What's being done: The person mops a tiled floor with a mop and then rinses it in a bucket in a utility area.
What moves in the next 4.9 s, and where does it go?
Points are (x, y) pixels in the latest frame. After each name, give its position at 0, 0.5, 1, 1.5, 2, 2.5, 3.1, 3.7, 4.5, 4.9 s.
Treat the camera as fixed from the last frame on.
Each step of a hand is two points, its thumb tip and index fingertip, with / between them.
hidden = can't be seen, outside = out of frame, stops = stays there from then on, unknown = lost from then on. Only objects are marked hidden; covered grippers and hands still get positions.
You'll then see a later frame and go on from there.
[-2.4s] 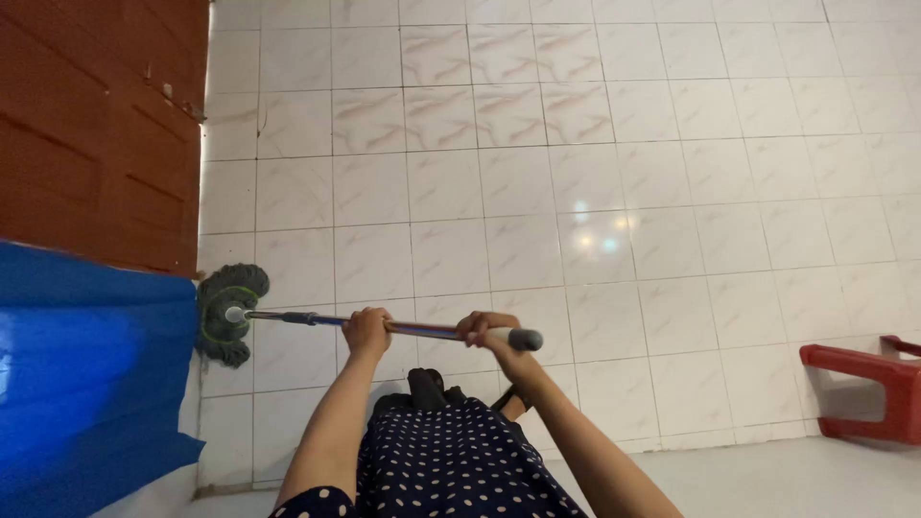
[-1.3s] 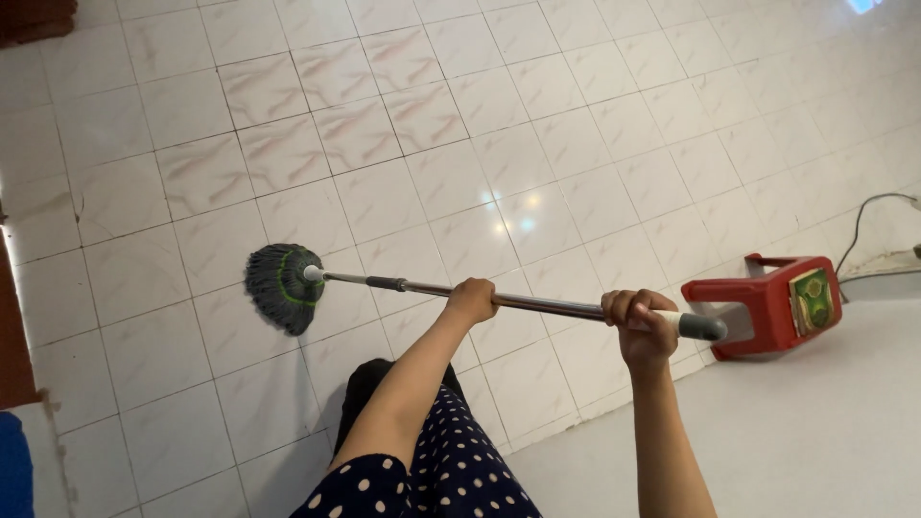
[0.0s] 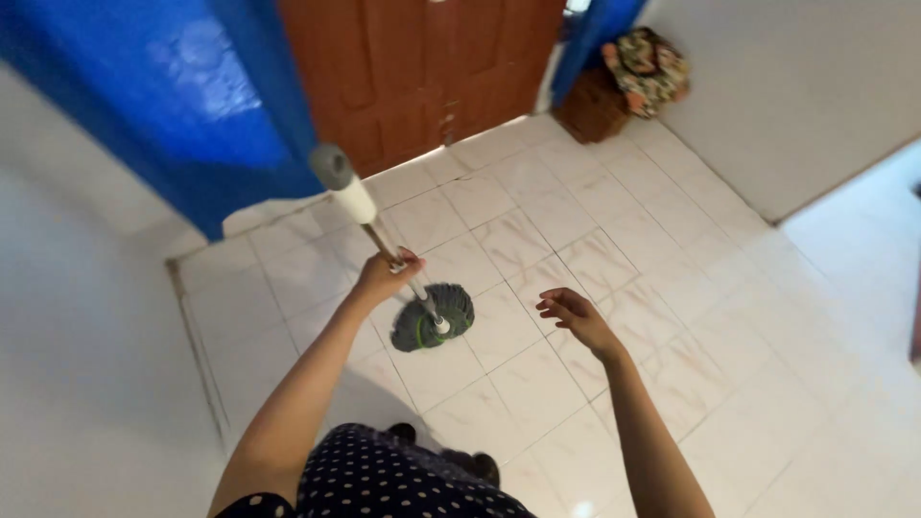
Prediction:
mop with metal handle and grey-green head: (406, 276) (372, 475) outside outside outside outside outside (345, 399) (281, 278) (341, 323)
left hand: (423, 266)/(416, 268) (355, 510)/(330, 507) outside outside outside outside outside (419, 486)/(413, 475) (342, 290)/(349, 307) (446, 384)/(440, 401)
right hand: (549, 302)/(541, 298) (401, 410)/(390, 408) outside outside outside outside outside (361, 400)/(355, 414) (345, 298)/(338, 302) (374, 330)/(327, 342)

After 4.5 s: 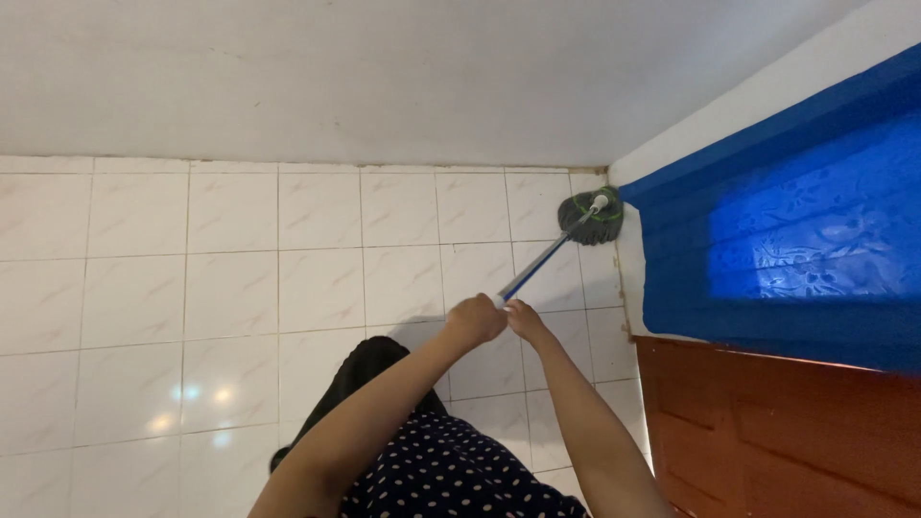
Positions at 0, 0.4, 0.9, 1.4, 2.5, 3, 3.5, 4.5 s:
mop with metal handle and grey-green head: (544, 258) (456, 298) (389, 366) (392, 334) (427, 290) (568, 242) (531, 258) (360, 352)
left hand: (501, 312)/(481, 311) (336, 380)/(326, 365) outside/(213, 508) (180, 508)/(158, 496) (321, 384)/(313, 357) (501, 308)/(507, 281) (424, 342)/(425, 311) (183, 475)/(183, 442)
right hand: (502, 309)/(503, 300) (450, 325)/(458, 275) (371, 390)/(368, 387) (378, 329)/(388, 331) (402, 309)/(398, 298) (514, 305)/(538, 271) (520, 308)/(539, 277) (324, 374)/(323, 361)

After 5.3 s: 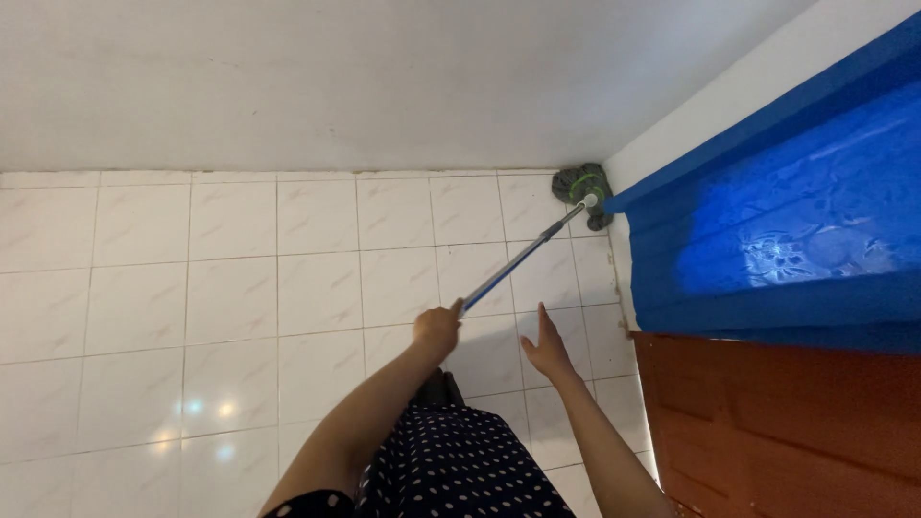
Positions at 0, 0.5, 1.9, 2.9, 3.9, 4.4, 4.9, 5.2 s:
mop with metal handle and grey-green head: (524, 255) (476, 262) outside (362, 280) (27, 359) outside outside outside
left hand: (460, 325)/(460, 297) (401, 324)/(390, 320) outside (292, 353)/(292, 339) outside outside outside outside
right hand: (520, 336)/(543, 299) (469, 311)/(481, 269) outside (393, 267)/(389, 259) (115, 332)/(129, 333) outside outside outside

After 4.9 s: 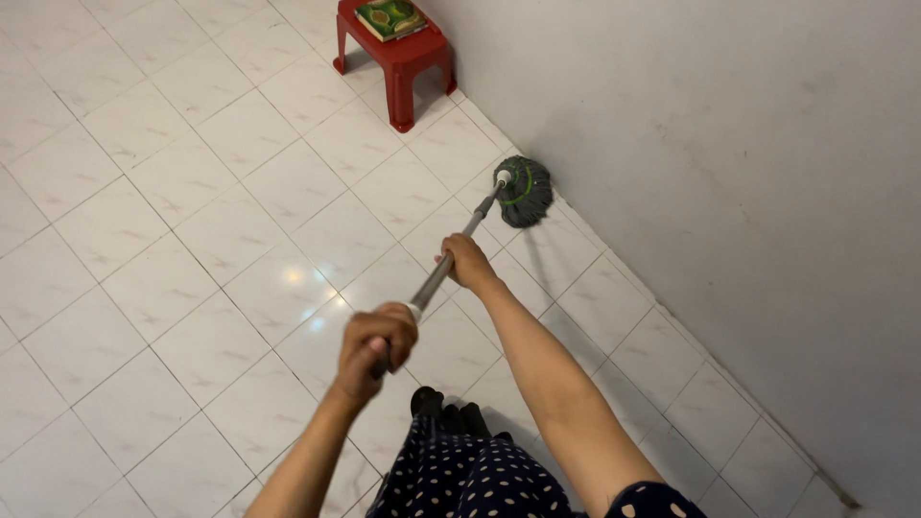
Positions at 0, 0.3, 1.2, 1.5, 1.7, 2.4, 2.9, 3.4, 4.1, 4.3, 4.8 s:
mop with metal handle and grey-green head: (458, 248) (475, 278) outside outside (782, 503) (512, 332) (425, 291) (509, 331) (682, 454) (745, 509) outside
left hand: (381, 339)/(387, 363) (278, 330)/(315, 362) (811, 498)/outside (829, 516)/outside (806, 478)/(770, 509) (360, 343)/(380, 391) (261, 386)/(297, 427) (353, 400)/(384, 419) (619, 405)/(622, 438) (727, 455)/(719, 486) outside
right hand: (437, 256)/(447, 254) (439, 286)/(442, 281) (733, 496)/(746, 496) (746, 498)/(754, 506) (726, 468)/(727, 467) (481, 328)/(474, 324) (404, 291)/(406, 289) (470, 318)/(471, 312) (624, 416)/(632, 417) (683, 464)/(692, 467) outside

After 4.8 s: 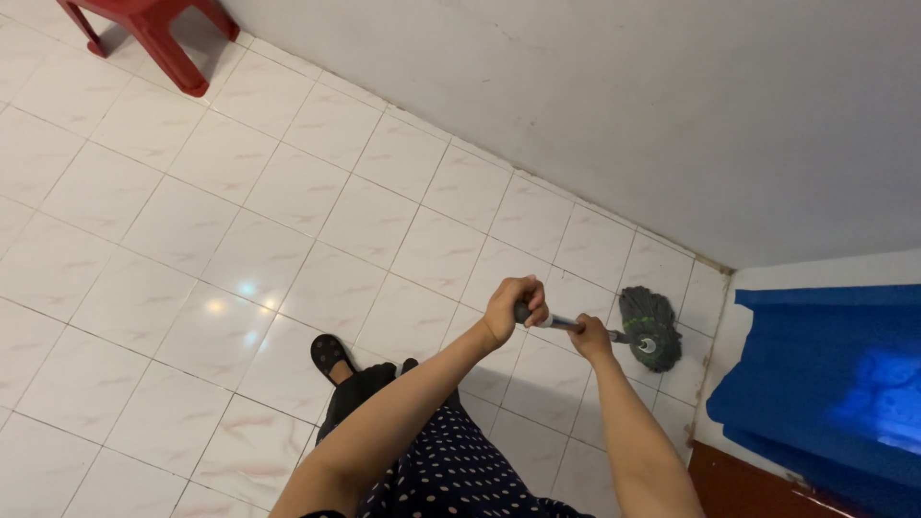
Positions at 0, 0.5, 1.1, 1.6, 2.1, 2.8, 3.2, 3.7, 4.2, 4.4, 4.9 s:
mop with metal handle and grey-green head: (583, 328) (471, 314) (97, 284) outside (100, 281) (449, 359) (541, 393) (435, 359) (93, 371) outside outside
left hand: (532, 274)/(528, 306) (359, 284)/(363, 332) outside outside outside (302, 338)/(314, 366) (482, 380)/(473, 408) (290, 332)/(305, 372) outside outside outside
right hand: (567, 326)/(576, 328) (475, 304)/(484, 313) (178, 281)/(185, 281) (104, 283)/(113, 280) (158, 280)/(161, 277) (448, 346)/(458, 346) (544, 382)/(553, 375) (450, 352)/(441, 350) (157, 362)/(147, 359) (35, 377)/(20, 377) outside

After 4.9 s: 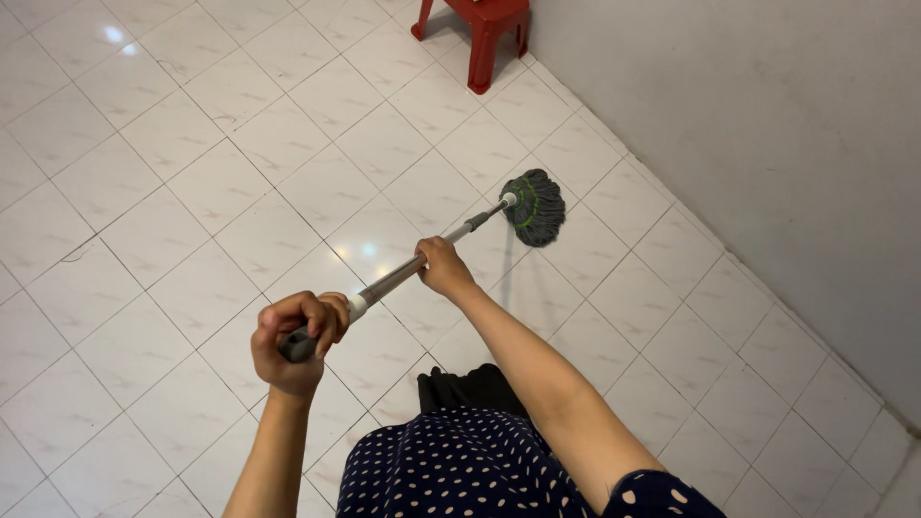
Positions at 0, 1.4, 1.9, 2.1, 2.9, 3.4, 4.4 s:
mop with metal handle and grey-green head: (439, 248) (526, 25) (483, 57) (432, 109) (310, 217) (441, 102) (397, 150)
left hand: (269, 312)/(306, 339) (509, 18)/(509, 48) (426, 44)/(440, 82) (317, 120)/(347, 155) (21, 337)/(54, 365) (326, 144)/(351, 164) (246, 206)/(280, 231)
right hand: (421, 269)/(417, 258) (506, 78)/(503, 79) (468, 110)/(465, 106) (423, 156)/(418, 151) (301, 260)/(294, 251) (441, 149)/(433, 142) (403, 190)/(393, 178)

